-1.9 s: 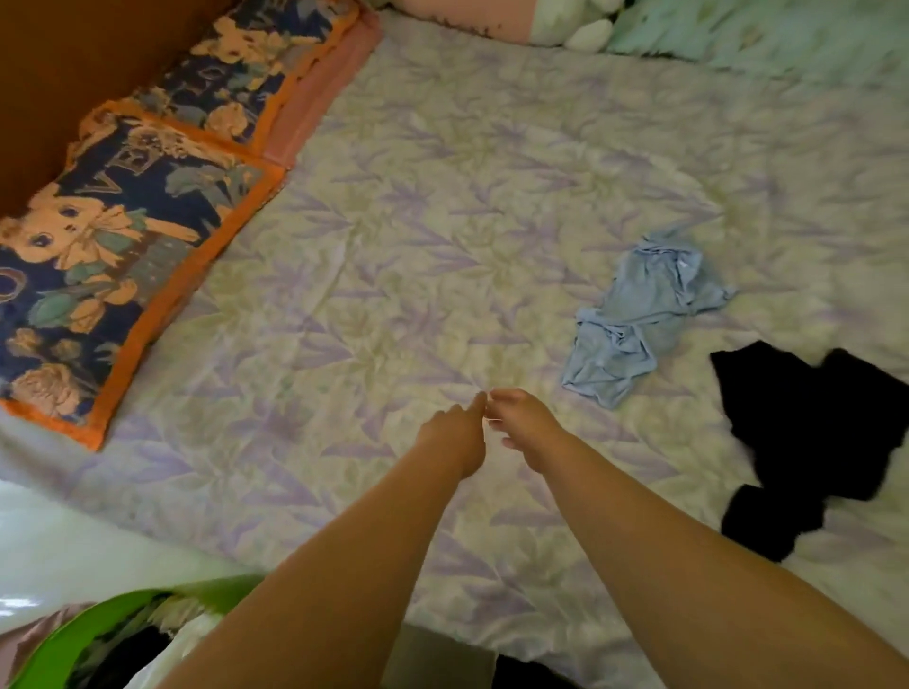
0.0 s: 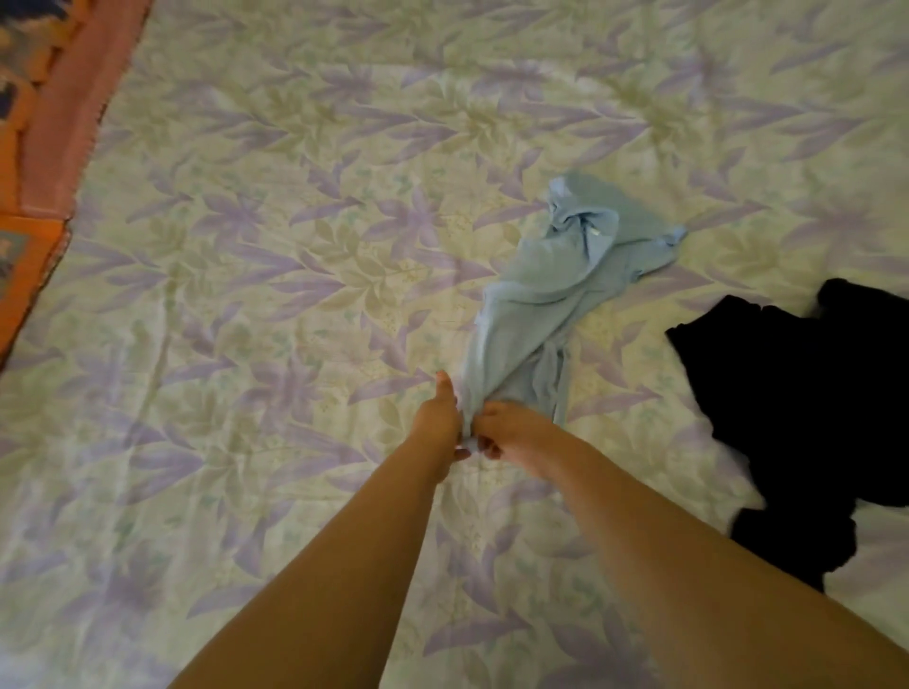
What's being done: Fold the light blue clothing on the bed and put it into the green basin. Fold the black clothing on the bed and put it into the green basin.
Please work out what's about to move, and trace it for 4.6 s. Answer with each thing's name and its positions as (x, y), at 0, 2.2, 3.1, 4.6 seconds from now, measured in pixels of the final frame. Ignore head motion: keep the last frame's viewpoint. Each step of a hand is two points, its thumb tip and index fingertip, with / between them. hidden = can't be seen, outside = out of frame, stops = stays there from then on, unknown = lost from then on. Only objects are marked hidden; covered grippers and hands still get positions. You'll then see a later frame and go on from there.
light blue garment: (547, 296) outside outside outside
left hand: (439, 369)/(465, 403) outside outside (664, 518)/(676, 528)
right hand: (467, 428)/(470, 430) outside outside (791, 481)/(890, 465)

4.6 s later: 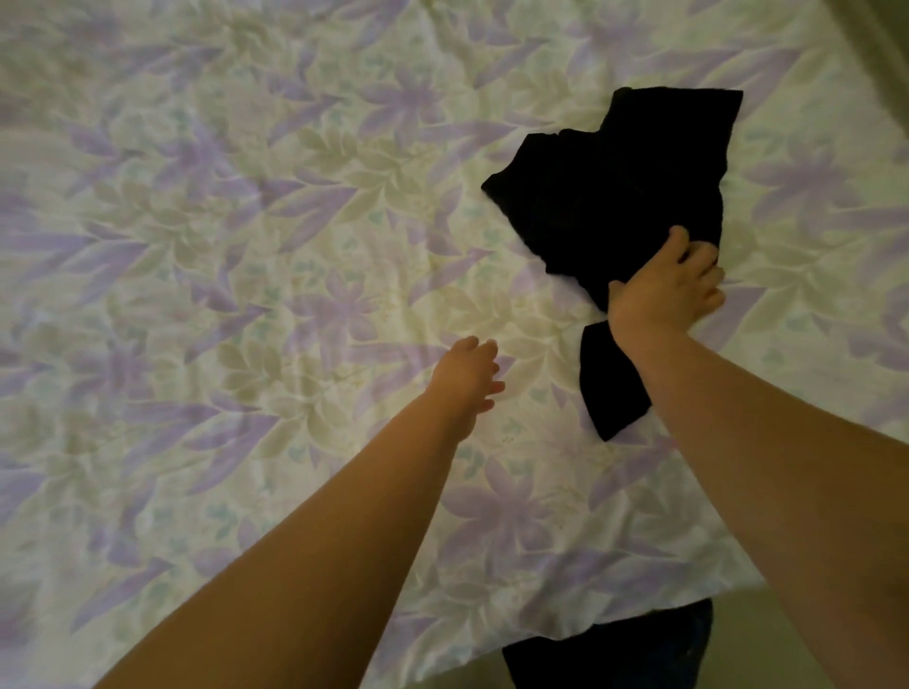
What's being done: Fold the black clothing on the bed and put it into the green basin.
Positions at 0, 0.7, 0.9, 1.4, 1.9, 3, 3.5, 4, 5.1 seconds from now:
long black garment: (575, 227) (434, 362) (404, 396) (318, 492) (256, 548) outside outside outside outside
small black garment: (676, 159) (546, 355) (506, 389) (380, 351) (362, 373) (362, 373) (362, 373) (362, 373) (345, 407)
left hand: (493, 350)/(498, 352) (437, 345)/(432, 379) (393, 416)/(372, 398) (198, 464)/(207, 465) (38, 630)/(97, 605) outside outside outside (215, 566)/(178, 544)
right hand: (610, 282)/(680, 233) (475, 446)/(445, 419) (399, 469)/(396, 453) (399, 381)/(391, 388) (257, 524)/(306, 524) outside outside outside (350, 493)/(324, 469)

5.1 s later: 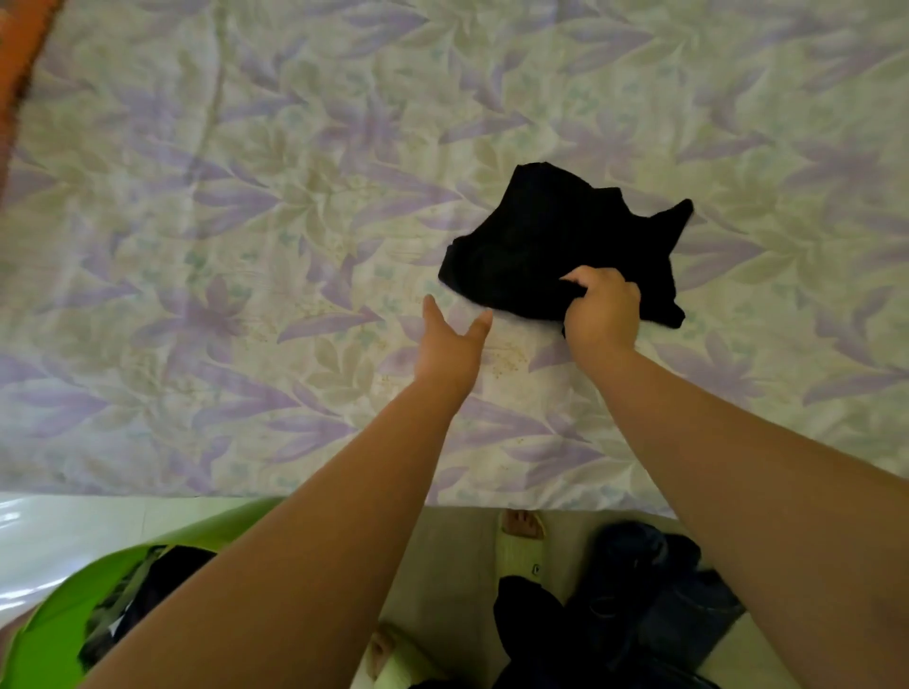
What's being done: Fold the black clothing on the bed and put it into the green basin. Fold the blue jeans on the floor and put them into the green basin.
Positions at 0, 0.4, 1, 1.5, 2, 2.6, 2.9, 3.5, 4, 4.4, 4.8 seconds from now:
small black garment: (565, 244) (352, 336) (174, 633) (222, 605) stops
left hand: (485, 306)/(429, 287) (312, 329)/(372, 346) (109, 673)/(123, 662) (198, 683)/(158, 629) (241, 618)/(195, 590) (198, 658)/(175, 619) (201, 648)/(191, 598) (412, 615)/(428, 560) (602, 642)/(613, 590) (643, 623)/(647, 591) (688, 591)/(721, 554)
right hand: (598, 302)/(568, 276) (403, 370)/(373, 377) outside (215, 675)/(206, 594) (246, 612)/(232, 550) (237, 640)/(237, 580) (237, 651)/(236, 601) (441, 633)/(431, 583) (635, 683)/(647, 645) (663, 667)/(679, 648) (669, 607)/(694, 611)

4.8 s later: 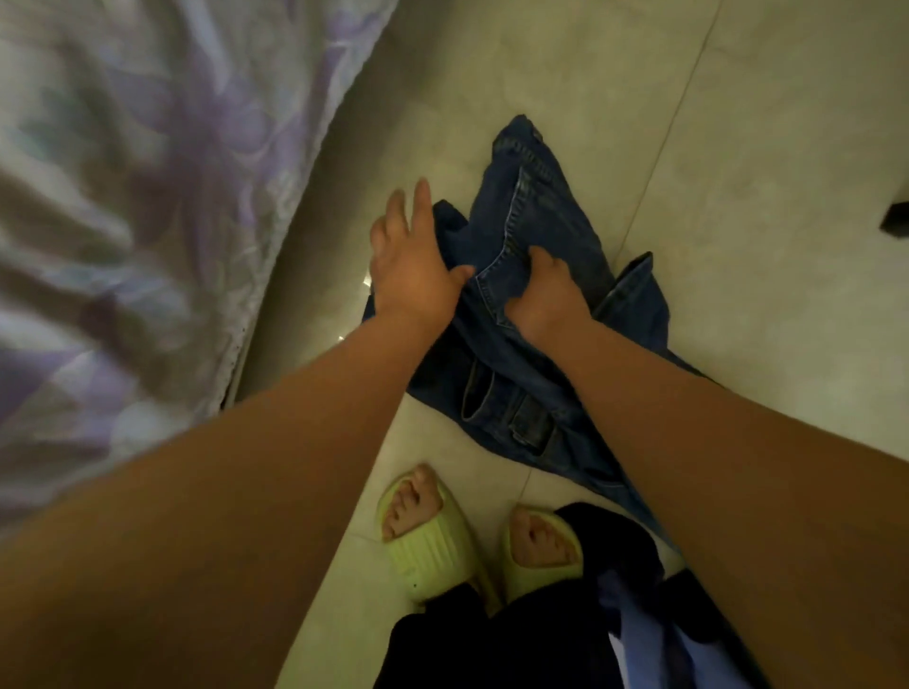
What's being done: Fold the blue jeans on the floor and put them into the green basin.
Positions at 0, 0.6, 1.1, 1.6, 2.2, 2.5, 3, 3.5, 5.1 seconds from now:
blue jeans: (511, 320) (525, 372) (292, 481) hidden hidden hidden hidden hidden hidden
left hand: (469, 265)/(418, 180) (507, 274)/(492, 276) unknown
right hand: (506, 296)/(532, 253) (598, 355)/(594, 326) (427, 579)/(473, 536) unknown

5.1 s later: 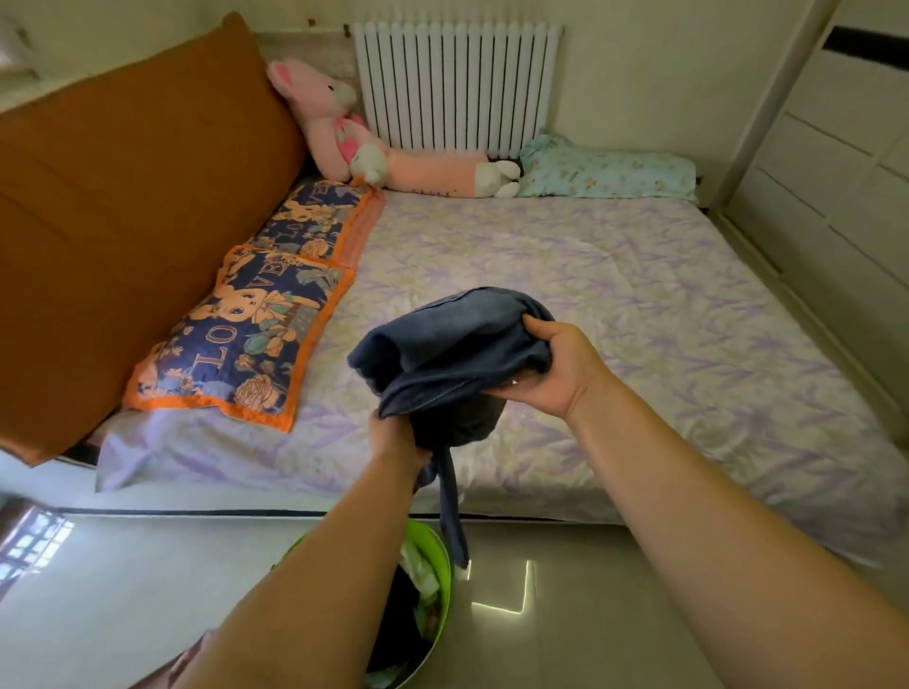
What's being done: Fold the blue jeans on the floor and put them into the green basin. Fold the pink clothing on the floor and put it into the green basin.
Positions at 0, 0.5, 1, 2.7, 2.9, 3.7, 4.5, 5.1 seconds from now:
blue jeans: (447, 362) (344, 436) (310, 531) (352, 591) stops
pink drawstring pants: (173, 668) (173, 668) (173, 668) (173, 668) (173, 668) (173, 668) (147, 688) (158, 674)
right hand: (514, 322)/(491, 325) (399, 416)/(400, 418) (368, 533)/(368, 535) (353, 614)/(354, 582) (355, 605)/(357, 576) (195, 632)/(184, 634) (209, 683)/(215, 638) (224, 687)/(225, 688)

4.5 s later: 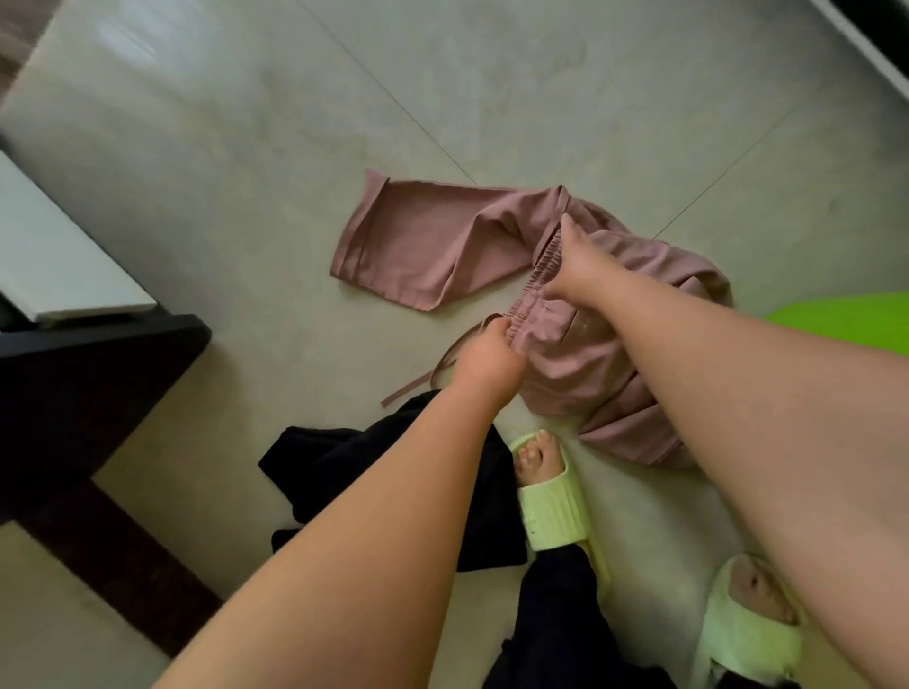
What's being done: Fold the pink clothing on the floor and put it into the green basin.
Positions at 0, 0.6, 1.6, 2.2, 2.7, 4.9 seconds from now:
pink drawstring pants: (547, 291) (581, 294) hidden hidden hidden outside
left hand: (518, 346)/(510, 320) (592, 417)/(590, 352) unknown
right hand: (543, 291)/(572, 215) (636, 380)/(614, 364) unknown

